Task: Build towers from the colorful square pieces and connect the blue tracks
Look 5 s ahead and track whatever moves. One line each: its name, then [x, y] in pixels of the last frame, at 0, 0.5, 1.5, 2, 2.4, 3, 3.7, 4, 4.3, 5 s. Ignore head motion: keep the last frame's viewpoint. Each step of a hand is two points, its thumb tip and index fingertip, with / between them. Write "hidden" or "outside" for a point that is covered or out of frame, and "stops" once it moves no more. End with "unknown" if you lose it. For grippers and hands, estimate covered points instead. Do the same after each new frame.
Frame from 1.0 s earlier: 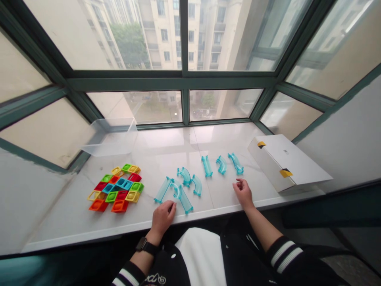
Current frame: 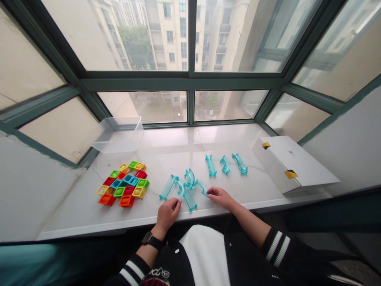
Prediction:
curved translucent blue track: [201, 187] [203, 192] [209, 195] [209, 198] [213, 193] [205, 191] [208, 189] [208, 186] [221, 170] [227, 162]
curved translucent blue track: [190, 176] [191, 180] [201, 187] [200, 187] [191, 182] stops
curved translucent blue track: [190, 178] [191, 182] [200, 189] [200, 189] [191, 184] hidden hidden hidden hidden [190, 186]
left hand: [180, 201]/[179, 207] [180, 201]/[179, 208] [179, 202]/[178, 208] [202, 202]/[209, 196] [192, 197]/[199, 192] [197, 185]/[197, 192] [198, 187]/[199, 189] [197, 185]/[197, 179] [199, 187]/[199, 178] [211, 193]/[210, 185]
right hand: [208, 196]/[207, 195] [212, 191]/[212, 191] [214, 183]/[217, 190] [213, 184]/[216, 192] [220, 180]/[222, 188] [217, 184]/[215, 189] [218, 187]/[217, 188] [221, 190]/[219, 187] [230, 181]/[231, 178] [232, 169]/[231, 168]

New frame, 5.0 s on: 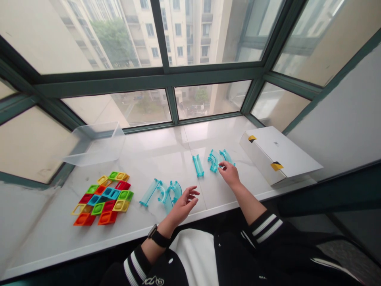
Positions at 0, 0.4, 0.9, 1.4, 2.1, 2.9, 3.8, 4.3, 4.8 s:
left hand: [197, 198]/[197, 188] [200, 196]/[201, 189] [205, 197]/[206, 190] [204, 198]/[205, 192] [203, 199]/[204, 193] [202, 199]/[202, 194] [149, 202]/[147, 192] [150, 206]/[148, 194] [148, 211]/[147, 196]
right hand: [219, 168]/[219, 167] [218, 168]/[218, 167] [217, 168]/[216, 168] [217, 169]/[216, 167] [217, 169]/[215, 167] [217, 170]/[214, 165] [201, 196]/[197, 190] [197, 201]/[193, 196] [197, 199]/[193, 197]

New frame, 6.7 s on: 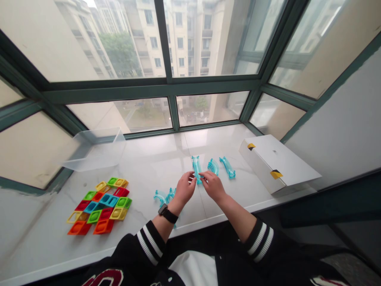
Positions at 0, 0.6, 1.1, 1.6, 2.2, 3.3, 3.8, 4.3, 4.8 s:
curved translucent blue track: [172, 194] [172, 194] [172, 194] [172, 194] [172, 194] [172, 194] [178, 202] [184, 199] [190, 196]
left hand: [195, 178]/[196, 173] [200, 184]/[199, 175] [201, 187]/[199, 177] [201, 189]/[198, 177] [201, 189]/[197, 177] [173, 222]/[167, 202] [173, 222]/[168, 202] [169, 219]/[165, 202] [182, 210]/[182, 202]
right hand: [202, 178]/[197, 175] [204, 176]/[199, 173] [204, 177]/[200, 175] [204, 178]/[200, 176] [203, 179]/[199, 177] [183, 218]/[179, 208] [187, 216]/[183, 208] [191, 212]/[188, 203] [196, 213]/[191, 199]

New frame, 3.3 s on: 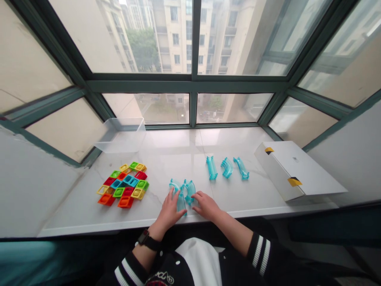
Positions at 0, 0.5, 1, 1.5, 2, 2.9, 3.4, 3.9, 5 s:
curved translucent blue track: [191, 190] [193, 191] [199, 188] [206, 186] [197, 182] [233, 168] [231, 161] stops
left hand: [184, 209]/[180, 190] [184, 209]/[180, 191] [181, 205]/[179, 190] [196, 198]/[195, 192] [198, 194]/[197, 192] [230, 183]/[228, 173] [233, 177]/[227, 167] stops
right hand: [194, 208]/[191, 198] [197, 206]/[195, 198] [202, 203]/[200, 195] [208, 204]/[205, 191] [203, 200]/[198, 190] [235, 180]/[232, 179] [234, 173]/[231, 172] [232, 172]/[229, 171] [231, 173]/[228, 172]

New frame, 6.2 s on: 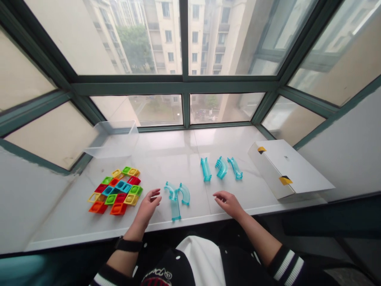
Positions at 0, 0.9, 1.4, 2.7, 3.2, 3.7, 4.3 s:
straight translucent blue track: [175, 207] [177, 206] [180, 197] [215, 181] [213, 182] [206, 181] [206, 166]
curved translucent blue track: [171, 191] [167, 188] [162, 193] [174, 197] stops
left hand: [162, 196]/[160, 190] [169, 198]/[168, 191] [164, 201]/[162, 196] [169, 205]/[171, 200] [201, 198]/[202, 193] [208, 196]/[207, 195] [209, 184]/[208, 174]
right hand: [216, 199]/[213, 197] [185, 224]/[181, 218] [183, 210]/[187, 207] [228, 187]/[225, 190] [225, 189]/[224, 194] [214, 196]/[212, 197] [214, 176]/[209, 175]

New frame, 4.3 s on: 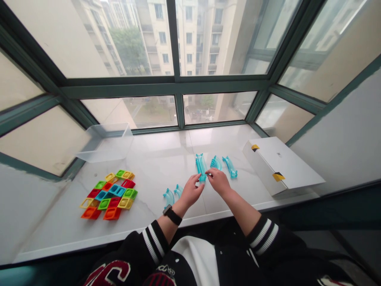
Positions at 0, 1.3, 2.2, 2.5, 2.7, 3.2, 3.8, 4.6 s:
curved translucent blue track: [179, 191] [179, 191] [179, 191] [179, 191] [179, 191] [179, 191] [179, 191] [196, 194]
left hand: [203, 184]/[203, 174] [202, 183]/[201, 173] [202, 184]/[199, 173] [202, 184]/[200, 173] [202, 184]/[200, 174] [197, 183]/[194, 173] [166, 203]/[167, 194] [179, 204]/[179, 196]
right hand: [209, 176]/[204, 175] [207, 174]/[203, 174] [209, 178]/[206, 170] [209, 178]/[206, 171] [209, 179]/[206, 171] [210, 180]/[208, 174] [189, 212]/[183, 202] [206, 201]/[206, 200]

